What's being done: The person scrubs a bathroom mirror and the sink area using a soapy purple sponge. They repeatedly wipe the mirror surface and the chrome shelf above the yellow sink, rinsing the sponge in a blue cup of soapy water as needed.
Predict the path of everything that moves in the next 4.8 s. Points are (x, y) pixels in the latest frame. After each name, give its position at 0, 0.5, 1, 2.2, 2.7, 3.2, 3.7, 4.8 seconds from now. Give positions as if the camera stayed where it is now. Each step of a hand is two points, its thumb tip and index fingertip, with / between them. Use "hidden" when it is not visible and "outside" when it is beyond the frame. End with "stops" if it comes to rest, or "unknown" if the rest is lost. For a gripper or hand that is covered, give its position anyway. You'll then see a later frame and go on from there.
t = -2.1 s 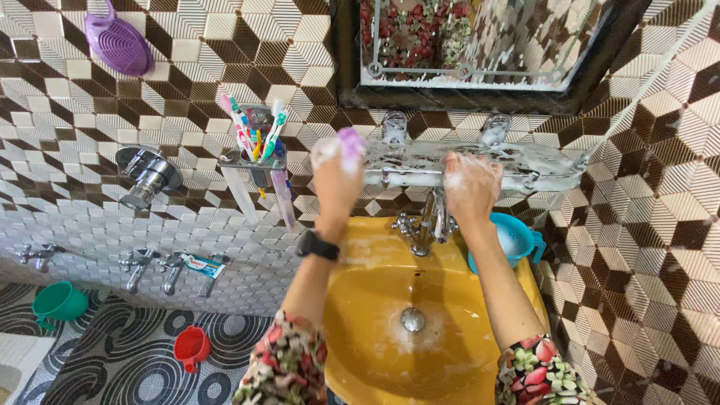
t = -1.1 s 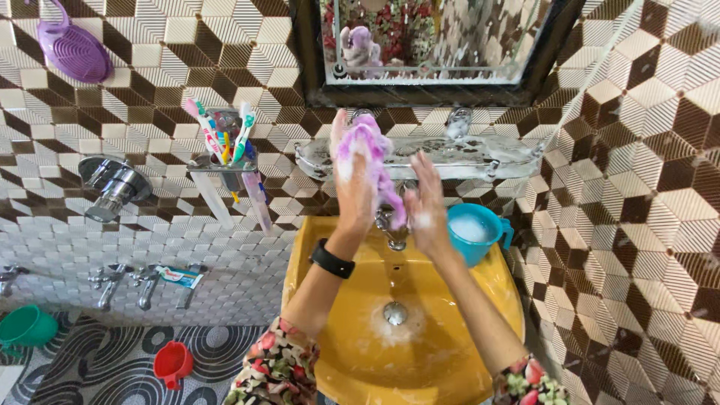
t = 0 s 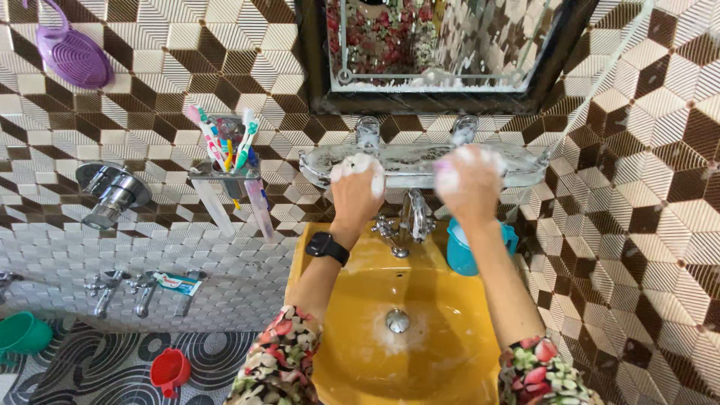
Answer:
soapy purple sponge: (448, 172) (471, 170) (466, 178) (452, 180) (465, 179) (429, 195) (391, 192) (470, 178)
right hand: (440, 167)/(440, 166) (458, 155)/(466, 162) (453, 176)/(455, 162) (448, 177)/(445, 166) (465, 187)/(461, 165) (427, 198)/(427, 181) (390, 197)/(394, 174) (464, 188)/(466, 161)

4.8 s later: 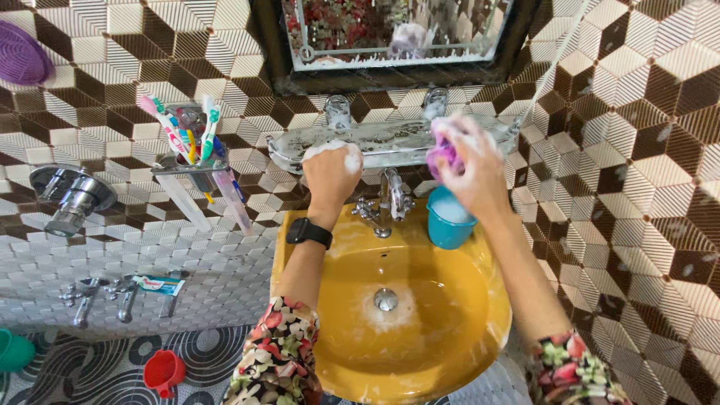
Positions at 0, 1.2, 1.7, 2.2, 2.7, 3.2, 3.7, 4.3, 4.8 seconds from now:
soapy purple sponge: (446, 153) (429, 163) (397, 165) (379, 167) (376, 167) (376, 166) (385, 170) (374, 171) (403, 168)
right hand: (441, 164)/(441, 136) (422, 163)/(424, 146) (393, 162)/(396, 141) (382, 166)/(380, 148) (378, 163)/(380, 146) (377, 166)/(381, 148) (381, 169)/(386, 153) (373, 173)/(374, 151) (396, 168)/(402, 146)

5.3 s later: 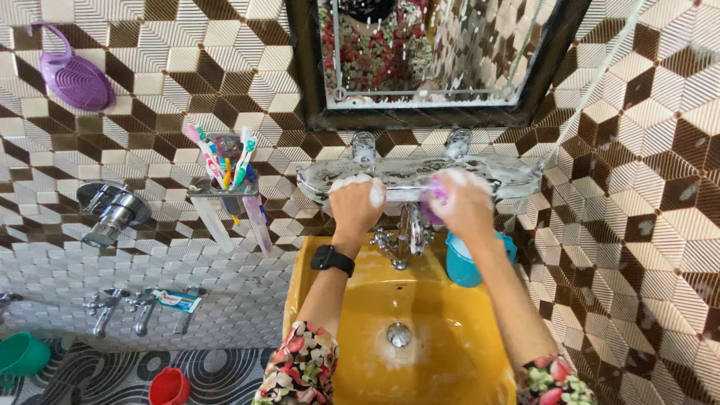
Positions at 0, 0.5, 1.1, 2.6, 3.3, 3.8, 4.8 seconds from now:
soapy purple sponge: (434, 199) (438, 196) (448, 196) (394, 201) (415, 204) (403, 204) (397, 198)
right hand: (429, 194)/(433, 180) (431, 198)/(435, 176) (440, 195)/(448, 177) (398, 201)/(399, 179) (415, 205)/(416, 181) (402, 205)/(405, 182) (399, 203)/(401, 177)

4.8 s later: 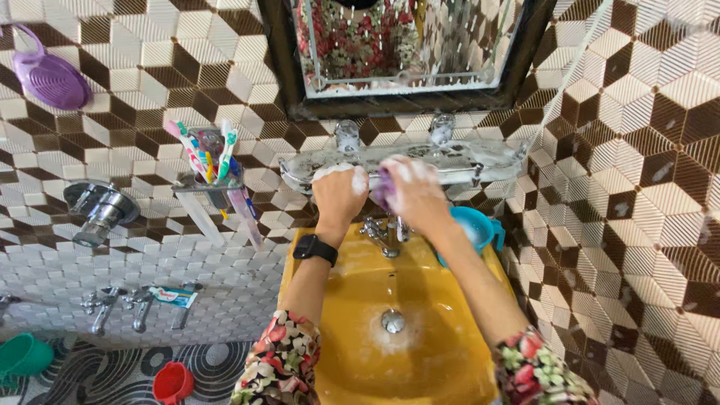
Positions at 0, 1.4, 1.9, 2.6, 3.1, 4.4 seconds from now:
soapy purple sponge: (385, 187) (405, 189) (459, 198) (450, 190) (451, 191) (453, 196)
right hand: (387, 191)/(388, 166) (401, 188)/(399, 168) (455, 191)/(470, 191) (444, 190)/(451, 178) (448, 193)/(451, 174) (443, 194)/(446, 173)

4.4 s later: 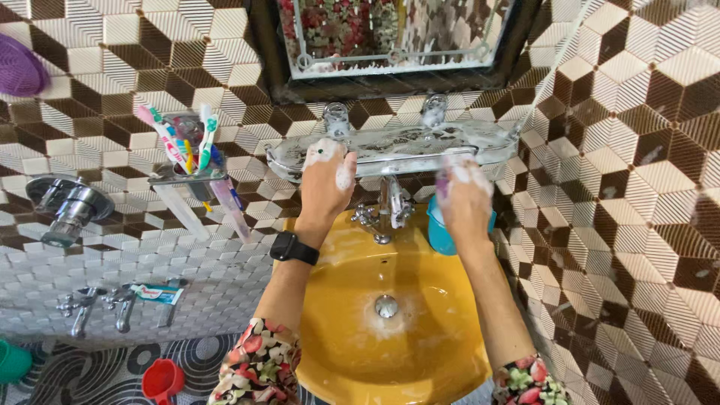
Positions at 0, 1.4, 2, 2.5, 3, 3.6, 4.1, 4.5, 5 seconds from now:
soapy purple sponge: (446, 182) (487, 171) (498, 174) (539, 180) (501, 181) (481, 204) (386, 186) (437, 181) (363, 176)
left hand: (355, 156)/(347, 156) (434, 153)/(425, 168) (442, 154)/(433, 168) (444, 154)/(434, 170) (445, 153)/(433, 172) (440, 156)/(428, 165) (354, 153)/(348, 160) (351, 159)/(344, 167) (368, 194)/(345, 156)
right hand: (435, 180)/(437, 158) (500, 158)/(502, 145) (505, 167)/(508, 157) (554, 166)/(559, 165) (504, 175)/(501, 172) (493, 191)/(480, 175) (384, 157)/(386, 161) (430, 155)/(434, 154) (376, 143)/(379, 141)

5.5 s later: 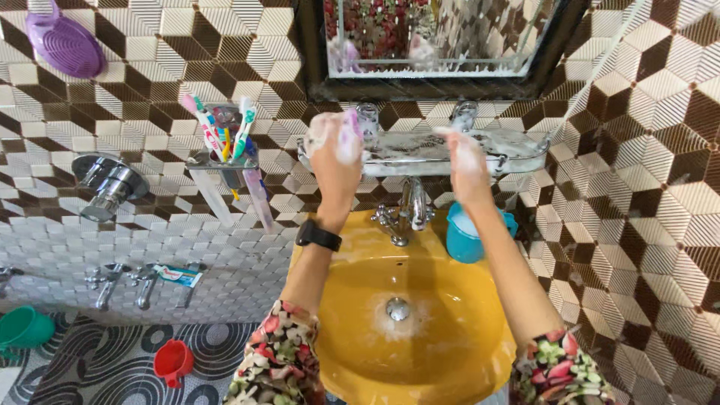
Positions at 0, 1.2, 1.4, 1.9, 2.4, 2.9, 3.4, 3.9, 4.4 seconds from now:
soapy purple sponge: (350, 133) (327, 148) (332, 148) (365, 162) (378, 114) (414, 82) (459, 109) (393, 144) (448, 162)
left hand: (365, 139)/(358, 126) (342, 141)/(326, 145) (341, 138)/(320, 140) (353, 156)/(346, 160) (365, 91)/(371, 86) (396, 70)/(396, 50) (398, 111)/(401, 84) (380, 147)/(376, 150) (391, 151)/(386, 157)
right hand: (451, 135)/(434, 132) (454, 157)/(455, 161) (455, 156)/(457, 164) (452, 158)/(454, 162) (453, 157)/(453, 160) (474, 116)/(416, 121) (441, 112)/(452, 103) (397, 144)/(392, 143) (461, 145)/(457, 148)

